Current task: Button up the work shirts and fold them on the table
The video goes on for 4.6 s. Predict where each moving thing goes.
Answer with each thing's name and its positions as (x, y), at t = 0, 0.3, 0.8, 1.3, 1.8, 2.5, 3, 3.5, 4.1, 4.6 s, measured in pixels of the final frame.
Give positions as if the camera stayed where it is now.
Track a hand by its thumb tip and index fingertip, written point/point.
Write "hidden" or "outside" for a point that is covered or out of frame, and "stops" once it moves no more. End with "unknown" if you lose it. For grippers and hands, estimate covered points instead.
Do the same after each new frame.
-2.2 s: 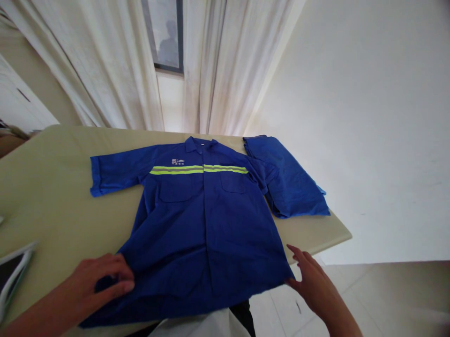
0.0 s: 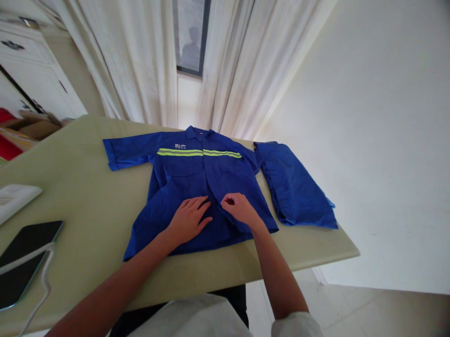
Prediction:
left hand: (211, 218)/(211, 208) (209, 218)/(212, 205) (212, 197)/(214, 197) (211, 195)/(211, 198) (212, 196)/(210, 201) (210, 196)/(210, 198) stops
right hand: (223, 204)/(223, 207) (218, 206)/(214, 205) (223, 199)/(217, 198) (216, 207)/(215, 204) (217, 203)/(214, 202) (213, 200)/(214, 203) (211, 199)/(211, 202) (214, 203)/(213, 202) (211, 200)/(212, 203) (214, 199)/(213, 199)

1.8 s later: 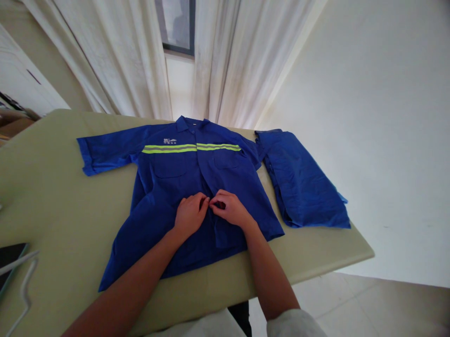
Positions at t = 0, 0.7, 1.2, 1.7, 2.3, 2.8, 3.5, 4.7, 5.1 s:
blue work shirt with reflective stripe: (200, 186) (199, 186) (199, 186) (199, 186) (198, 186) (199, 186) (198, 187) (200, 204) (200, 204)
left hand: (207, 199)/(206, 203) (205, 198)/(205, 201) (204, 198)/(205, 202) (205, 197)/(206, 203) (203, 197)/(205, 203) (205, 196)/(207, 200) (205, 197)/(206, 203) (204, 213)/(209, 211) (201, 190)/(202, 191)
right hand: (212, 207)/(210, 206) (208, 204)/(210, 207) (206, 203)/(207, 205) (209, 207)/(208, 206) (206, 204)/(207, 207) (210, 202)/(208, 203) (207, 204)/(207, 207) (210, 202)/(208, 199) (207, 197)/(205, 198)

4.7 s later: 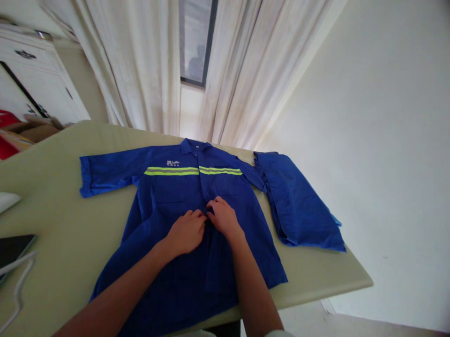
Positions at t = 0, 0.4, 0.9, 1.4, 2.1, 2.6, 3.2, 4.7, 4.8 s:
blue work shirt with reflective stripe: (199, 214) (199, 214) (197, 214) (198, 214) (197, 214) (196, 215) (197, 217) (195, 266) (196, 262)
left hand: (203, 223)/(207, 222) (202, 200)/(202, 202) (202, 197)/(201, 200) (205, 200)/(202, 199) (207, 198)/(205, 197) (206, 199)/(206, 205) (207, 200)/(206, 205) (197, 238)/(197, 235) (197, 235)/(197, 230)
right hand: (209, 213)/(207, 210) (207, 208)/(204, 209) (205, 211)/(202, 211) (208, 207)/(205, 208) (208, 207)/(206, 207) (207, 208)/(204, 208) (207, 209)/(207, 210) (204, 243)/(203, 234) (204, 243)/(202, 235)

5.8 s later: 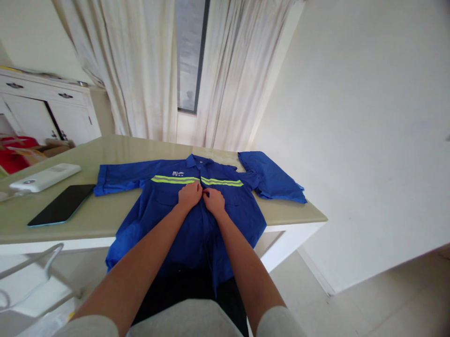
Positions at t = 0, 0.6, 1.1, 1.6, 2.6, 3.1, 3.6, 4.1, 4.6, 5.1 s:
blue work shirt with reflective stripe: (198, 212) (197, 212) (198, 212) (197, 213) (198, 213) (201, 211) (199, 207) (199, 197) stops
left hand: (199, 186)/(198, 190) (199, 186)/(199, 191) (201, 184)/(200, 190) (199, 184)/(199, 189) (200, 184)/(202, 187) (202, 185)/(202, 184) (199, 170)/(198, 169) (199, 162)/(198, 159) (201, 163)/(200, 160) (200, 164)/(201, 167)
right hand: (204, 194)/(202, 193) (203, 192)/(204, 193) (202, 191)/(203, 191) (202, 194)/(200, 192) (204, 191)/(207, 191) (219, 182)/(214, 174) (203, 172)/(204, 174) (218, 162)/(217, 165) (214, 164)/(211, 164) (208, 167)/(208, 168)

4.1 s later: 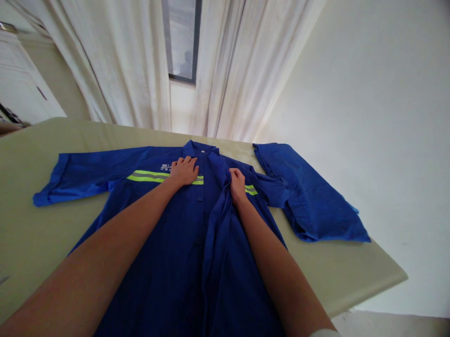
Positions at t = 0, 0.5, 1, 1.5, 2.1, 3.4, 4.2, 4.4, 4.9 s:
blue work shirt with reflective stripe: (199, 227) (199, 229) (199, 229) (198, 229) (195, 222) (192, 222) (191, 222) (193, 222) (194, 224)
left hand: (199, 167)/(197, 160) (201, 167)/(200, 160) (199, 171)/(202, 174) (200, 181)/(204, 175) (202, 189)/(205, 181) (199, 181)/(196, 185) (201, 190)/(198, 189) stops
right hand: (229, 170)/(226, 172) (222, 173)/(218, 173) (214, 178)/(212, 179) (218, 176)/(214, 177) (202, 184)/(207, 182) (206, 185)/(203, 180) (204, 183)/(205, 182) (212, 178)/(209, 173) (210, 187)/(210, 188)

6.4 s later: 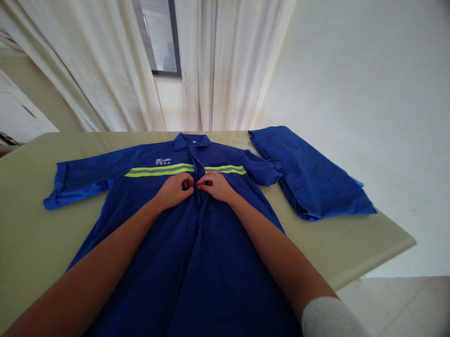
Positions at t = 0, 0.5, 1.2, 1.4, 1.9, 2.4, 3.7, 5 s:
left hand: (193, 188)/(193, 187) (194, 184)/(194, 181) (196, 185)/(195, 184) (193, 178)/(196, 177) (189, 183)/(192, 181) (196, 220)/(192, 216) (196, 210)/(194, 210) (194, 211)/(194, 208)
right hand: (197, 187)/(196, 186) (197, 186)/(197, 185) (199, 178)/(200, 181) (191, 185)/(200, 187) (206, 194)/(202, 195) (195, 209)/(202, 204) (201, 206)/(199, 204) (201, 208)/(201, 207)

